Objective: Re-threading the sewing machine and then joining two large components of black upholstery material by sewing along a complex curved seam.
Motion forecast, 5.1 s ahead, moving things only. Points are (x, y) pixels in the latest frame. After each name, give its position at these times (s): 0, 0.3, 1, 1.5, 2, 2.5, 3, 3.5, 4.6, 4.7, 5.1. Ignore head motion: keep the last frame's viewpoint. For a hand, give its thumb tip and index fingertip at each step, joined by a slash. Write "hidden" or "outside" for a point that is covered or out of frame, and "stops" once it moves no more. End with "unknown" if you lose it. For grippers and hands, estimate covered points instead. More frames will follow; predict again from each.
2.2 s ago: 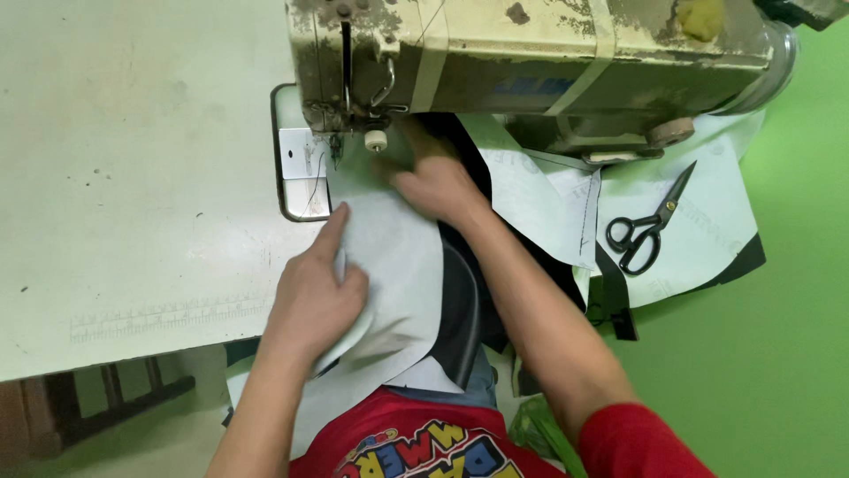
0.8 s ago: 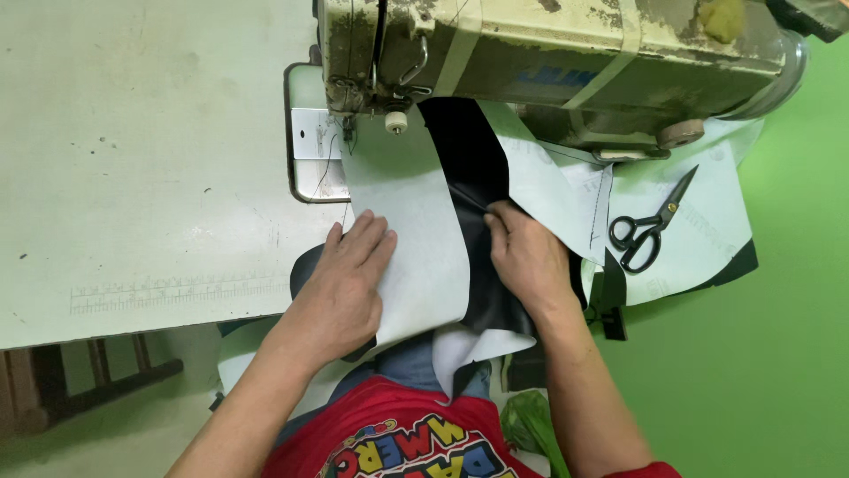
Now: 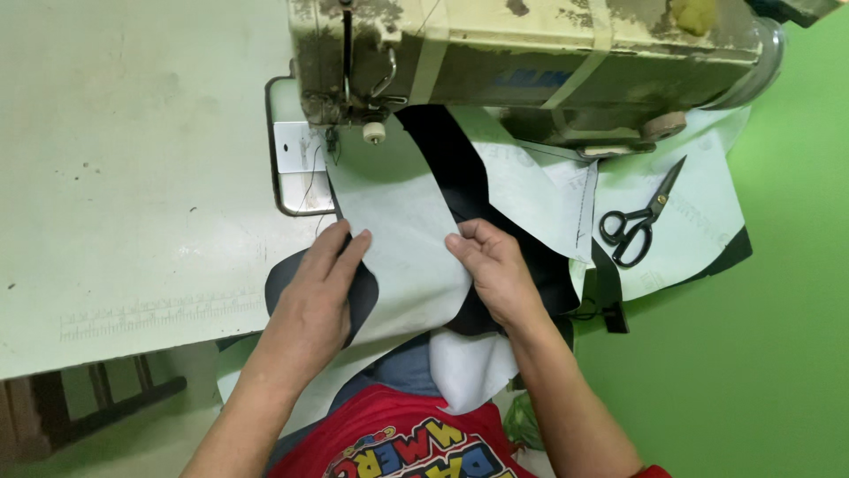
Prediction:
black upholstery panels with white backing: (431, 239) (430, 239) (432, 240) (430, 241) (426, 239) (422, 234) (420, 232) (419, 231) (415, 225) stops
sewing machine handwheel: (765, 58) (765, 58) (765, 58) (763, 50) (763, 54) (760, 49) (761, 51) (755, 51) (761, 45) (765, 44) (758, 43)
left hand: (337, 279)/(365, 236) (353, 252)/(375, 233) (334, 271)/(374, 235) (329, 270)/(372, 233) (326, 254)/(367, 224) (322, 230)/(361, 203) (335, 226)/(359, 200) (340, 231)/(363, 210) (328, 207)/(361, 189) (326, 204)/(356, 188) (336, 215)/(356, 191)
right hand: (450, 237)/(447, 231) (442, 256)/(442, 254) outside/(780, 11) (771, 12)/(779, 46) (760, 84)/(744, 61) (767, 74)/(744, 57) (761, 79)/(751, 50) (759, 76)/(742, 49) (765, 72)/(750, 53) (768, 69)/(770, 48) (763, 68)/(750, 53)

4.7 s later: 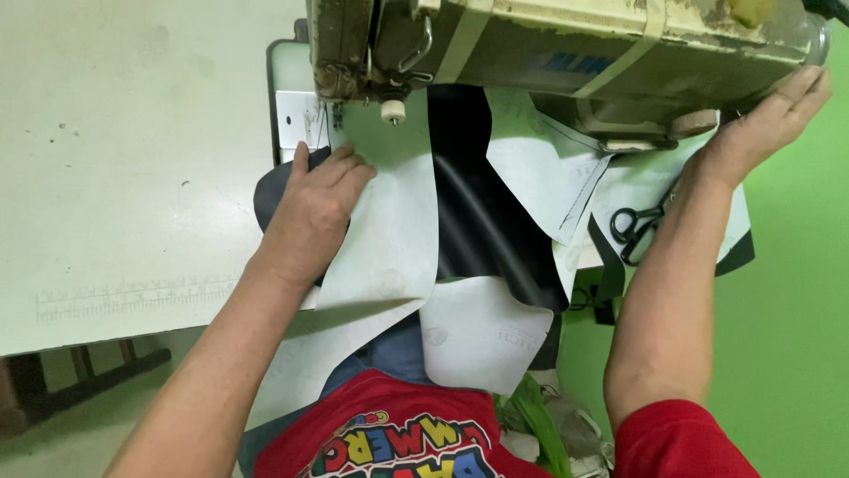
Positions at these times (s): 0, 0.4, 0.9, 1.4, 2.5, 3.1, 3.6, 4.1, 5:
black upholstery panels with white backing: (427, 212) (428, 213) (421, 212) (421, 209) (415, 207) (412, 203) (401, 186) stops
left hand: (334, 187)/(368, 172) (344, 199)/(367, 175) (345, 186)/(366, 170) (333, 174)/(363, 160) (304, 199)/(356, 178) (344, 191)/(365, 181) (334, 199)/(363, 197) (353, 201)/(380, 194) (357, 211)/(387, 197)
right hand: (812, 74)/(815, 52) (810, 74)/(796, 56) (821, 63)/(816, 49) (830, 55)/(834, 44) (803, 87)/(817, 72) (434, 198)/(435, 167) (446, 129)/(446, 108) (466, 153)/(468, 147) (461, 148)/(477, 162)

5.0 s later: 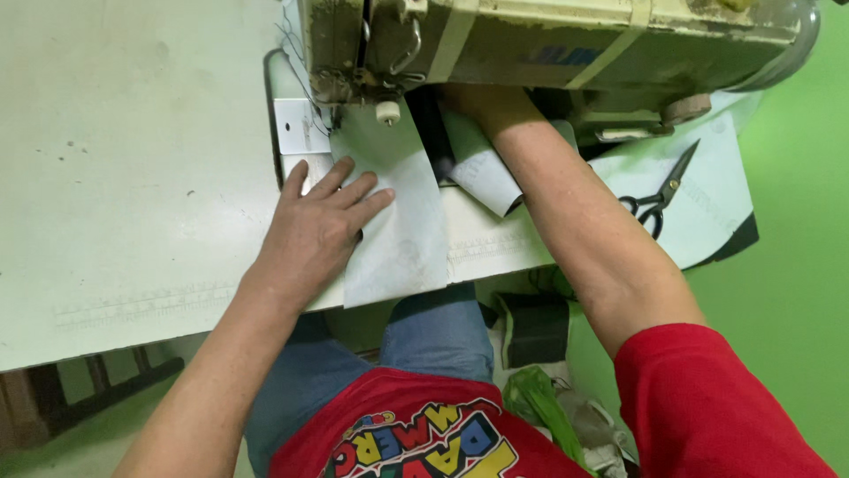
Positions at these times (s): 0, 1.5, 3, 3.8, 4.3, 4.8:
black upholstery panels with white backing: (405, 186) (417, 183) (417, 181) (423, 175) stops
sewing machine handwheel: (799, 48) (804, 30) (805, 22) (805, 22) (805, 33) (805, 22)
left hand: (358, 215)/(387, 199) (344, 203)/(370, 190) (341, 192)/(374, 159) (367, 194)/(379, 153) (363, 197)/(376, 158) (357, 194)/(372, 159)
right hand: (458, 148)/(474, 160) (825, 31)/(803, 20) (822, 26)/(796, 37) (819, 29)/(795, 34) (804, 56)/(771, 29) (813, 33)/(790, 52)

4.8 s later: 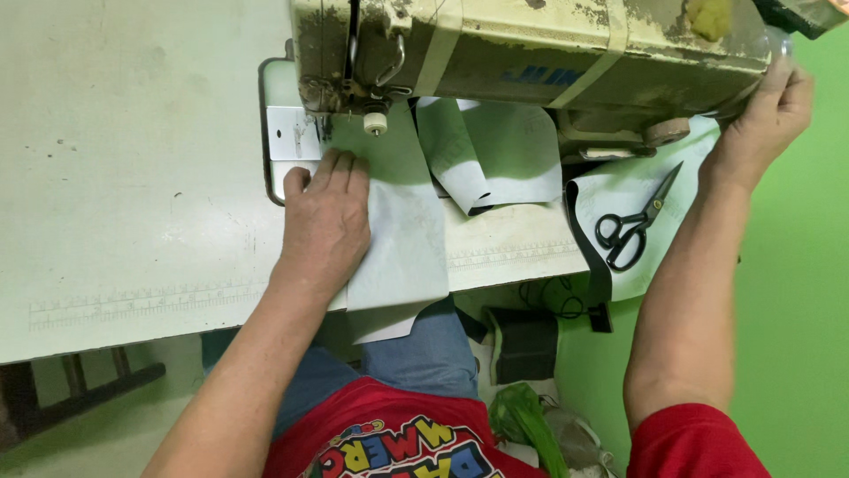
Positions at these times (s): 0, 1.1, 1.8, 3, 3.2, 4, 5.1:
sewing machine handwheel: (776, 53) (774, 73) (774, 73) (774, 73) (774, 73) (772, 59) (770, 75)
left hand: (343, 200)/(360, 167) (326, 199)/(361, 168) (346, 205)/(366, 175) (347, 174)/(357, 184) (335, 178)/(352, 190) (329, 191)/(351, 181) (337, 190)/(341, 182)
right hand: (783, 63)/(763, 81) (437, 153)/(455, 178) (429, 199)/(428, 206) (431, 197)/(419, 213) (730, 112)/(693, 126) (787, 60)/(756, 55) (738, 118)/(713, 129)

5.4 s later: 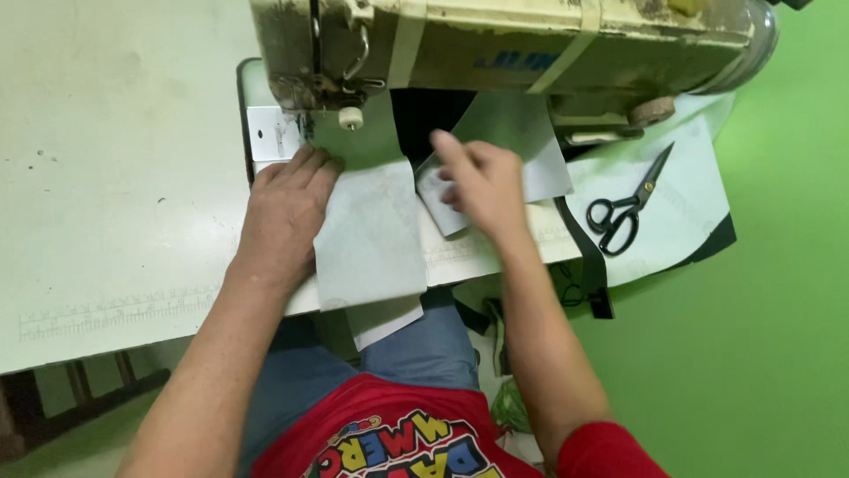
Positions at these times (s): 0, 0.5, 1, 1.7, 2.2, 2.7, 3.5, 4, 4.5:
sewing machine handwheel: (756, 45) (756, 45) (756, 45) (756, 45) (756, 22) (758, 19) (758, 24) (761, 25) (752, 50)
left hand: (324, 188)/(341, 167) (330, 206)/(358, 171) (328, 205)/(348, 174) (332, 197)/(346, 173) (335, 198)/(345, 175) (327, 188)/(343, 166) (300, 176)/(335, 156) (290, 176)/(334, 149) (315, 197)/(347, 181)
right hand: (440, 138)/(441, 164) (415, 206)/(418, 238) (420, 206)/(419, 236) (610, 136)/(597, 149) (773, 22)/(763, 17) (772, 22)/(751, 18) (772, 23)/(759, 26) (769, 44)/(754, 61) (435, 149)/(451, 178)

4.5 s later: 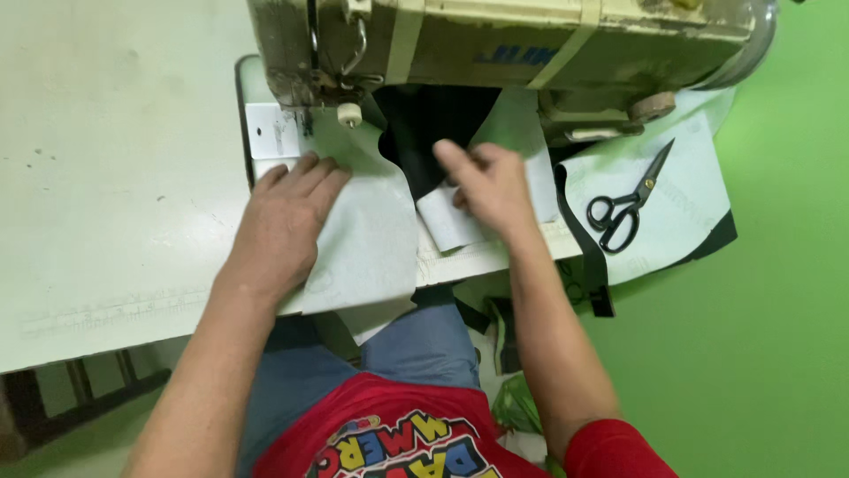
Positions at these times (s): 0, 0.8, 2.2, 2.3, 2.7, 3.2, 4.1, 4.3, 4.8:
black upholstery panels with white backing: (405, 189) (408, 198) (414, 190) (414, 190) (411, 188) (411, 189) (408, 193) (410, 196) (414, 207)
sewing machine handwheel: (756, 42) (756, 42) (759, 29) (760, 28) (758, 27) (761, 20) (757, 43) stops
left hand: (318, 193)/(349, 177) (310, 241)/(353, 170) (307, 208)/(347, 178) (303, 211)/(345, 174) (306, 200)/(346, 153) (298, 186)/(341, 155) (330, 187)/(356, 172) (333, 208)/(355, 185) (315, 223)/(359, 174)
right hand: (438, 145)/(453, 175) (439, 218)/(439, 247) (767, 38)/(746, 56) (770, 38)/(748, 61) (765, 48)/(736, 61) (776, 20)/(765, 26) (479, 181)/(487, 179) (438, 166)/(443, 181) (440, 240)/(435, 264)

